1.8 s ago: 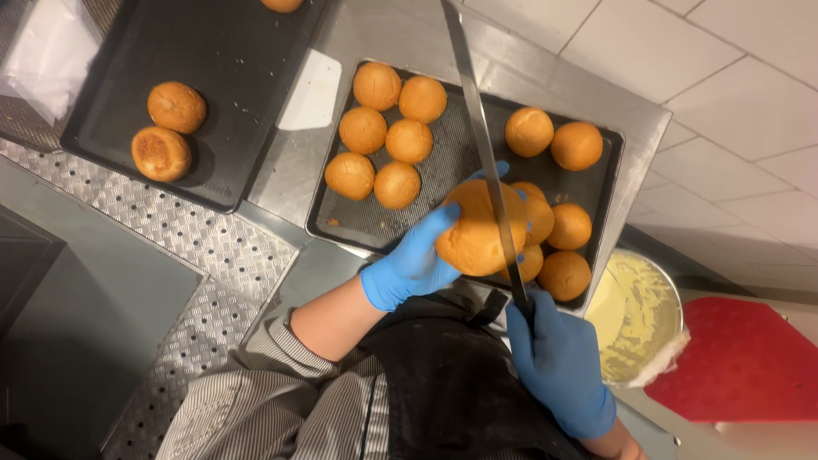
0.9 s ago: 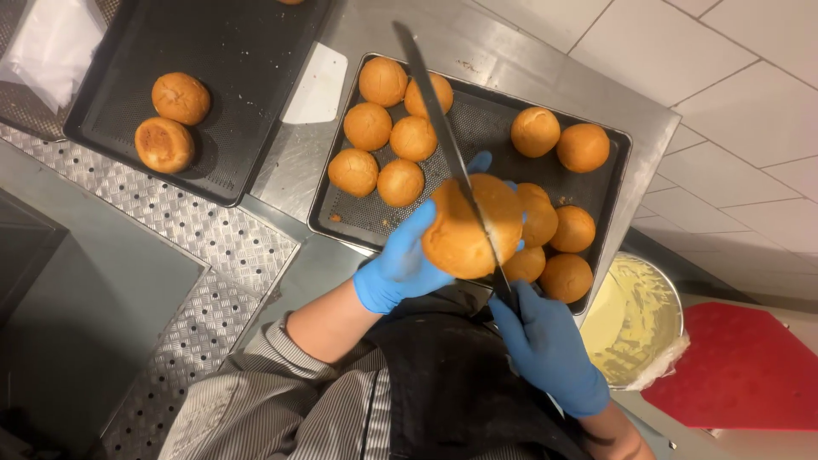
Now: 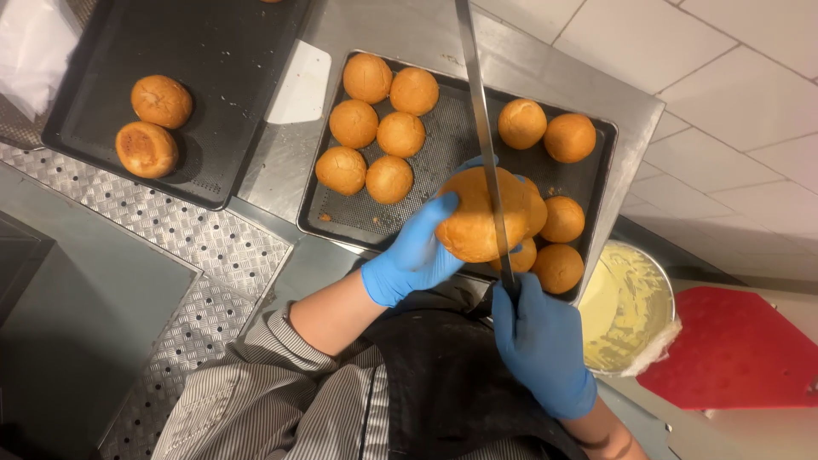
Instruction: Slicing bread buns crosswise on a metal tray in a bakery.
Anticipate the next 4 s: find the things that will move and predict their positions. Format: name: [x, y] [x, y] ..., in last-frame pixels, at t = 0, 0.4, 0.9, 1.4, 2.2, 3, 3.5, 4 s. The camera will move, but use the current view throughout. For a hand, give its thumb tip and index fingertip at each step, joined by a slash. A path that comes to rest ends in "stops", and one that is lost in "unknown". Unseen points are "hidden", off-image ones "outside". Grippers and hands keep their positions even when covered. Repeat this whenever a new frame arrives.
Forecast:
long serrated bread knife: [487, 153] [498, 144] [481, 158] [522, 191] [646, 182] [569, 85] [344, 171] [350, 180]
round golden bun: [484, 215] [499, 216] [490, 198] [468, 172] [457, 103] stops
round golden bun: [521, 124] [521, 124] [521, 124] [521, 124] [538, 129] [453, 186] [353, 208] [345, 214]
left hand: [447, 185]/[493, 164] [466, 182]/[503, 168] [449, 163]/[501, 142] [457, 159]/[457, 141] [514, 158]/[552, 100] [408, 172]/[420, 130] [297, 210]/[335, 157] [291, 223]/[328, 157]
right hand: [495, 293]/[508, 288] [500, 290]/[514, 285] [493, 290]/[505, 285] [515, 265]/[524, 267] [595, 271]/[596, 276] [493, 203]/[504, 188] [434, 270]/[435, 257] [429, 284]/[435, 274]

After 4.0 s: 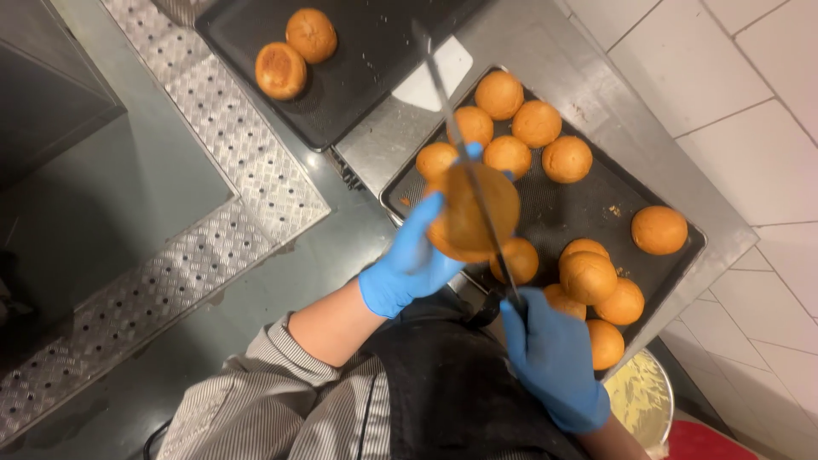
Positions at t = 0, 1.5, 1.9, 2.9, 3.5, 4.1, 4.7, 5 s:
long serrated bread knife: [473, 183] [508, 196] [513, 188] [481, 216] [518, 194] [524, 172] [519, 213] [543, 209]
round golden bun: [472, 212] [477, 207] [497, 235] [491, 237] [496, 210] [519, 219] [527, 228] [537, 211]
left hand: [441, 199]/[477, 156] [437, 175]/[500, 172] [466, 208]/[510, 197] [440, 189]/[515, 197] [466, 187]/[510, 164] [482, 191]/[530, 188] [494, 201]/[535, 181] [513, 192]/[521, 171]
right hand: [504, 306]/[512, 300] [527, 328]/[531, 322] [518, 318]/[524, 314] [523, 319]/[533, 314] [520, 324]/[527, 322] [514, 307]/[523, 308] [511, 331]/[521, 329] [542, 315]/[553, 314]

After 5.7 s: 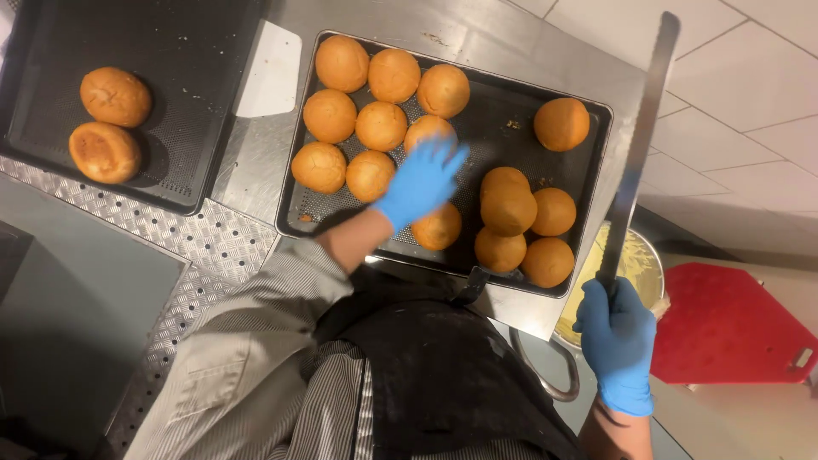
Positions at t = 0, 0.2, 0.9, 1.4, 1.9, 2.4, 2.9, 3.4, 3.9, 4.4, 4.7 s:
long serrated bread knife: [630, 179] [628, 173] [497, 102] [344, 172] [356, 196] [377, 186] [387, 154] [357, 162] [359, 180] [377, 163] [365, 164]
round golden bun: [436, 225] [442, 230] [402, 234] [300, 234] [280, 249] [316, 260] [288, 241] [310, 252] [294, 246] [297, 236] [308, 224]
left hand: [443, 181]/[459, 145] [448, 257]/[458, 202] [361, 223]/[393, 167] [266, 235]/[314, 150] [268, 250]/[319, 149] [308, 248]/[358, 167] [264, 216]/[332, 165] [283, 228]/[349, 166] [273, 234]/[335, 157] [270, 210]/[342, 160] [285, 207]/[349, 153]
right hand: [590, 284]/[586, 294] [579, 276]/[582, 282] [457, 223]/[462, 213] [420, 291]/[421, 276] [425, 300]/[430, 293] [432, 299]/[441, 295] [453, 300]/[459, 297] [431, 298]/[438, 290] [426, 293]/[436, 288] [448, 306]/[456, 295] [437, 303]/[445, 298]

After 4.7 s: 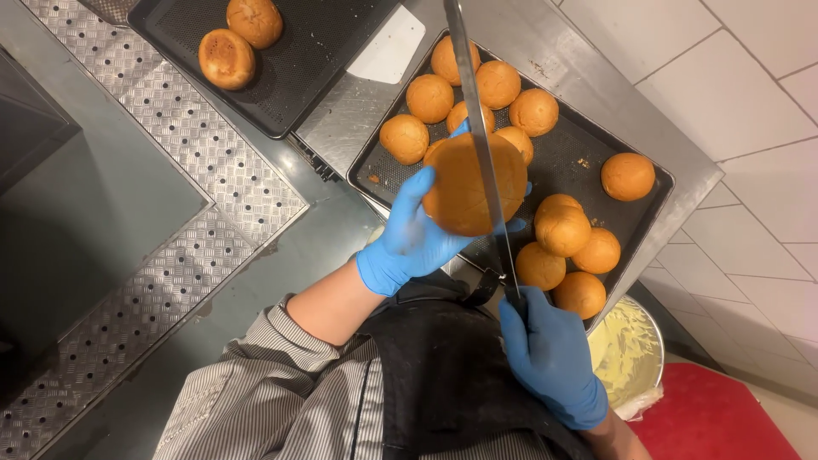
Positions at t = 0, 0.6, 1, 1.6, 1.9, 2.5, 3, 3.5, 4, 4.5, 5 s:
long serrated bread knife: [484, 160] [495, 180] [497, 183] [675, 232] [718, 257] [737, 192] [513, 167] [503, 197] [504, 178] [486, 211] [496, 178]
round golden bun: [474, 184] [494, 210] [499, 203] [512, 199] [493, 197] [493, 197] hidden hidden hidden hidden hidden
round golden bun: [562, 229] [562, 229] [562, 229] [562, 229] [585, 242] [579, 257] [515, 201] [514, 190] [521, 217] [498, 224] [500, 210]
left hand: [428, 166]/[488, 143] [450, 199]/[495, 174] [470, 196]/[497, 179] [487, 215]/[516, 201] [550, 272]/[580, 215] [559, 256]/[568, 202] [470, 182]/[504, 153] [470, 180]/[513, 156] [483, 205]/[516, 167] [439, 175]/[514, 172] [458, 184]/[518, 159]
right hand: [503, 308]/[512, 307] [498, 309]/[509, 306] [503, 302]/[513, 306] [613, 331]/[619, 339] [624, 344]/[632, 351] [594, 269]/[598, 269] [521, 300]/[531, 294] [507, 318]/[516, 317] [504, 305]/[514, 308] [515, 308]/[521, 316] [518, 312]/[530, 310]

